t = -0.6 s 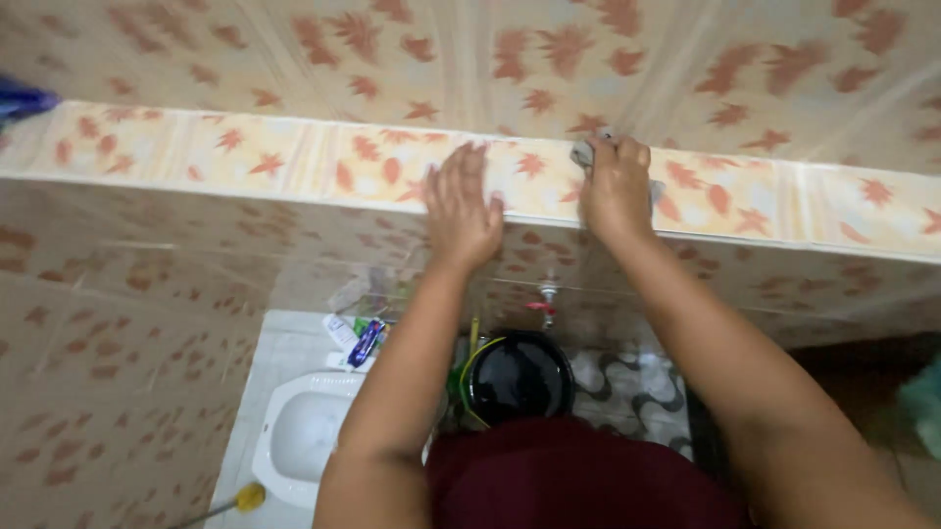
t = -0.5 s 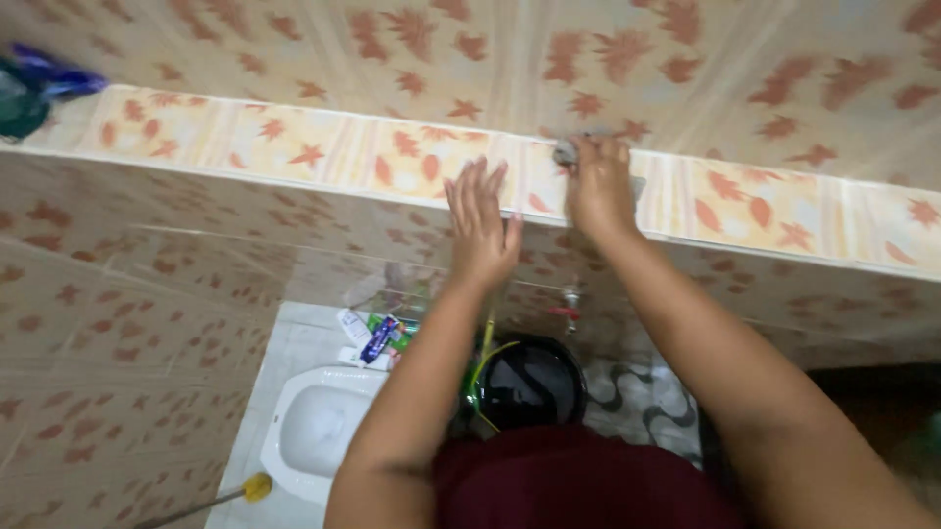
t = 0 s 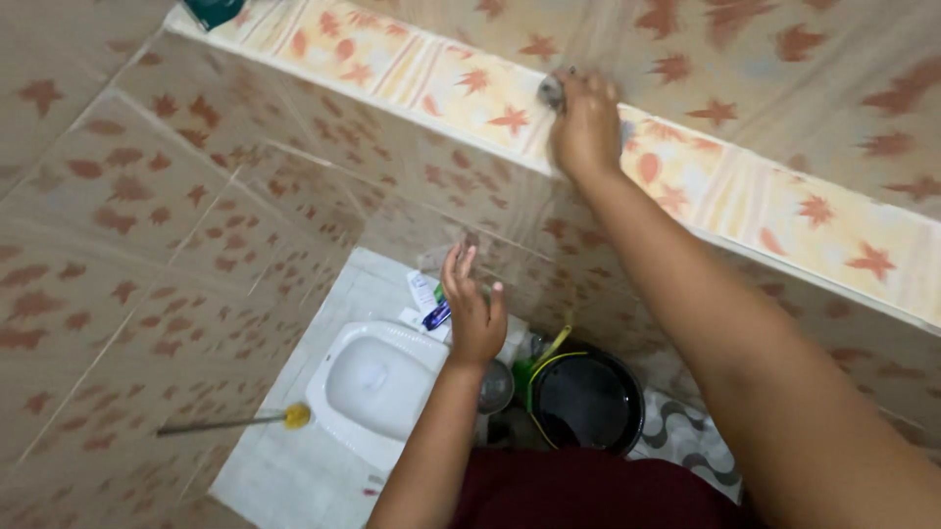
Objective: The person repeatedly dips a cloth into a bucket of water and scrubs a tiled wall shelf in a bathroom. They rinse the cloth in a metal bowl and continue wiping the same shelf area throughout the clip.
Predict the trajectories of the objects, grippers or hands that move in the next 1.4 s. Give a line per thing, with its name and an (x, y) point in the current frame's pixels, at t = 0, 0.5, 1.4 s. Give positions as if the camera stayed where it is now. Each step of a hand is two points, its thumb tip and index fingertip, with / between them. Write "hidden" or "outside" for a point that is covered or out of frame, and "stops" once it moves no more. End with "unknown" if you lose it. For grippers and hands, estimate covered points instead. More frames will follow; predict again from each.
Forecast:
gray cleaning cloth: (570, 100) (479, 32) (562, 195)
left hand: (498, 283)/(473, 249) (443, 330)/(413, 301) (463, 354)/(433, 319)
right hand: (573, 107)/(559, 74) (480, 36)/(467, 14) (569, 211)/(556, 220)

